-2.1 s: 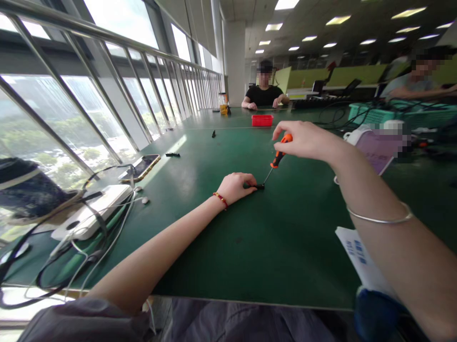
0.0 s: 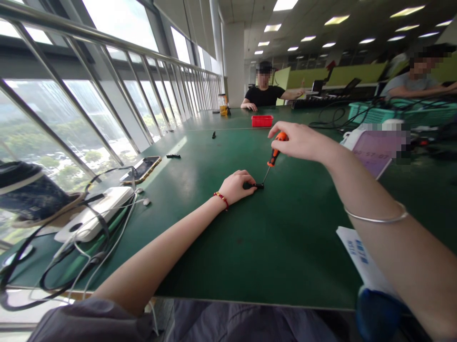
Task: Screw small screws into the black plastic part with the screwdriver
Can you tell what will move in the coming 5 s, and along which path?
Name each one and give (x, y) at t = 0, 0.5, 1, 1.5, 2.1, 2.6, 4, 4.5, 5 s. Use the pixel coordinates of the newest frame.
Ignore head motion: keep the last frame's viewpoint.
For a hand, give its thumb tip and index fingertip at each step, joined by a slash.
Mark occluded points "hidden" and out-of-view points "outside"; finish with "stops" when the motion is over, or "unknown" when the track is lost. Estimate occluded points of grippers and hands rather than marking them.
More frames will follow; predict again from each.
orange and black screwdriver: (273, 160) (274, 161) (273, 160) (274, 162) (273, 159) (273, 160) (267, 160) stops
right hand: (270, 145)/(270, 142) (268, 141)/(274, 150) (272, 141)/(273, 144) (267, 141)/(274, 152) (268, 144)/(270, 143) (265, 139)/(273, 150) (266, 146)/(267, 152) (257, 143)/(264, 149) (262, 142)/(265, 147)

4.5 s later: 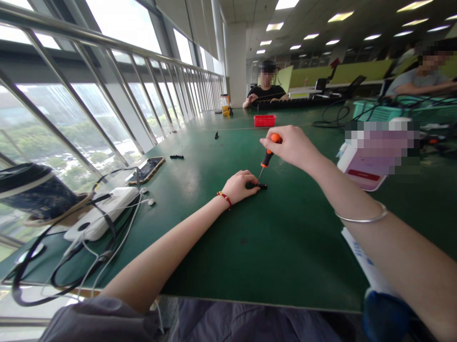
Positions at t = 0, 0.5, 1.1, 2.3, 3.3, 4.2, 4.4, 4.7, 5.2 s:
right hand: (261, 143)/(267, 149) (265, 142)/(268, 147) (264, 148)/(264, 144) (258, 148)/(265, 147) (261, 152)/(262, 144) (256, 147)/(265, 151) (258, 153)/(261, 141) (261, 143)/(264, 147) (257, 147)/(264, 148)

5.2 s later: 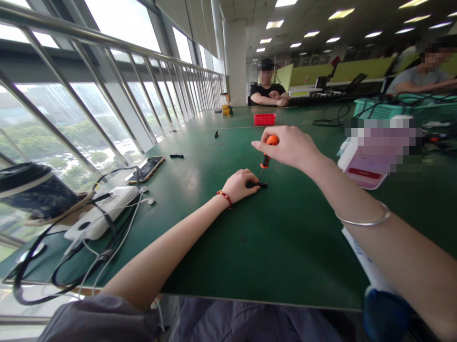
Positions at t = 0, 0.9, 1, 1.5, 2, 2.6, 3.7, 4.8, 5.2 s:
orange and black screwdriver: (266, 161) (266, 159) (265, 158) (259, 155) stops
left hand: (258, 188)/(257, 186) (258, 187)/(256, 186) (258, 187)/(256, 186) (254, 181)/(253, 180) stops
right hand: (257, 146)/(264, 147) (261, 142)/(265, 144) (262, 145)/(263, 140) (255, 144)/(260, 139) (258, 142)/(260, 142) (253, 140)/(256, 136) (251, 138)/(257, 141) (250, 135)/(257, 139) (249, 134)/(258, 142)

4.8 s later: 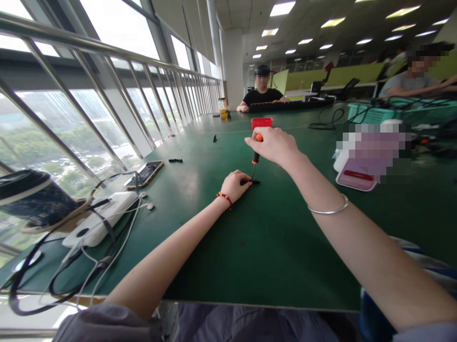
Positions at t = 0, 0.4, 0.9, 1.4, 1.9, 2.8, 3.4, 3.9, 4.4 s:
orange and black screwdriver: (256, 159) (256, 158) (256, 159) (251, 156) (261, 162) (275, 165) stops
right hand: (248, 140)/(255, 144) (247, 139)/(256, 147) (251, 144)/(254, 142) (244, 147)/(248, 143) (260, 151)/(262, 147) (278, 151)/(279, 156) (278, 152)/(280, 155) (273, 147)/(277, 150) (268, 149)/(278, 148)

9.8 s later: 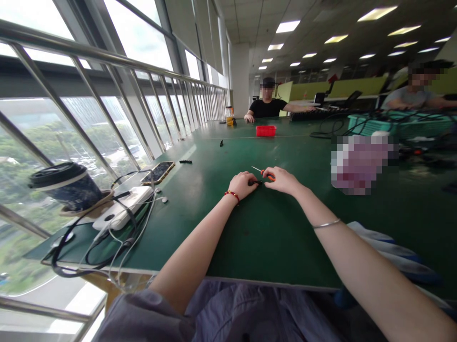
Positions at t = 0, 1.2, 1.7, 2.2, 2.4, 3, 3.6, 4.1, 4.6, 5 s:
right hand: (266, 184)/(264, 178) (263, 188)/(262, 186) (263, 189)/(261, 185) (263, 187)/(260, 186) (262, 187)/(260, 186) (261, 185)/(260, 185) (261, 186)/(261, 183) (266, 176)/(263, 169) (255, 165)/(261, 169) (255, 166)/(261, 170)

